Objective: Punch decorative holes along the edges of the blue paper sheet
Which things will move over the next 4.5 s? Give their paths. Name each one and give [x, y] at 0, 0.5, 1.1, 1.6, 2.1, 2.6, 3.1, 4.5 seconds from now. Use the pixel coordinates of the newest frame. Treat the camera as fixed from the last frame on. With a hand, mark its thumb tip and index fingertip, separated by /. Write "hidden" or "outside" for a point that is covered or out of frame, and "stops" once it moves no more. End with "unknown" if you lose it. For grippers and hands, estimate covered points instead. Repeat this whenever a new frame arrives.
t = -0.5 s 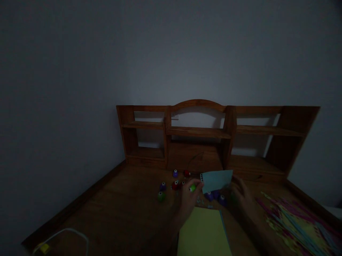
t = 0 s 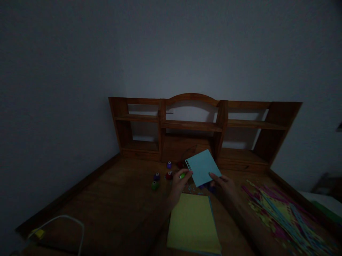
blue paper sheet: [203, 168] [205, 171] [210, 167] [211, 167] [212, 167] [214, 167] [213, 167] [211, 172]
green craft punch: [182, 176] [187, 179] [190, 176] [190, 175] [191, 175] [192, 176] [192, 175] [196, 179]
left hand: [192, 172]/[191, 172] [188, 170]/[192, 173] [191, 172]/[193, 170] [196, 176]/[195, 171] [196, 178]/[195, 171] [197, 179]/[195, 172] [197, 180]/[195, 173] [202, 187]/[199, 178]

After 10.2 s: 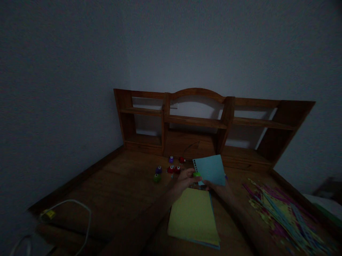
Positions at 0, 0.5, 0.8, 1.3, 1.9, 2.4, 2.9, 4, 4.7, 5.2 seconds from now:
blue paper sheet: [210, 171] [210, 171] [209, 171] [209, 170] [212, 168] [213, 168] [219, 166] [218, 168] [220, 166] hidden
left hand: [204, 179]/[202, 174] [204, 178]/[203, 176] [203, 177]/[201, 177] [204, 179]/[202, 175] [205, 180]/[203, 174] [199, 175]/[199, 174] [200, 176]/[201, 177] [202, 174]/[203, 174] [204, 175]/[209, 171] [201, 175]/[205, 173]
right hand: [206, 180]/[209, 180] [205, 181]/[207, 179] [205, 181]/[207, 179] [206, 179]/[207, 181] [208, 176]/[209, 182] [208, 175]/[211, 183] [212, 171]/[211, 177] [213, 175]/[211, 174] [218, 176]/[216, 174] unknown

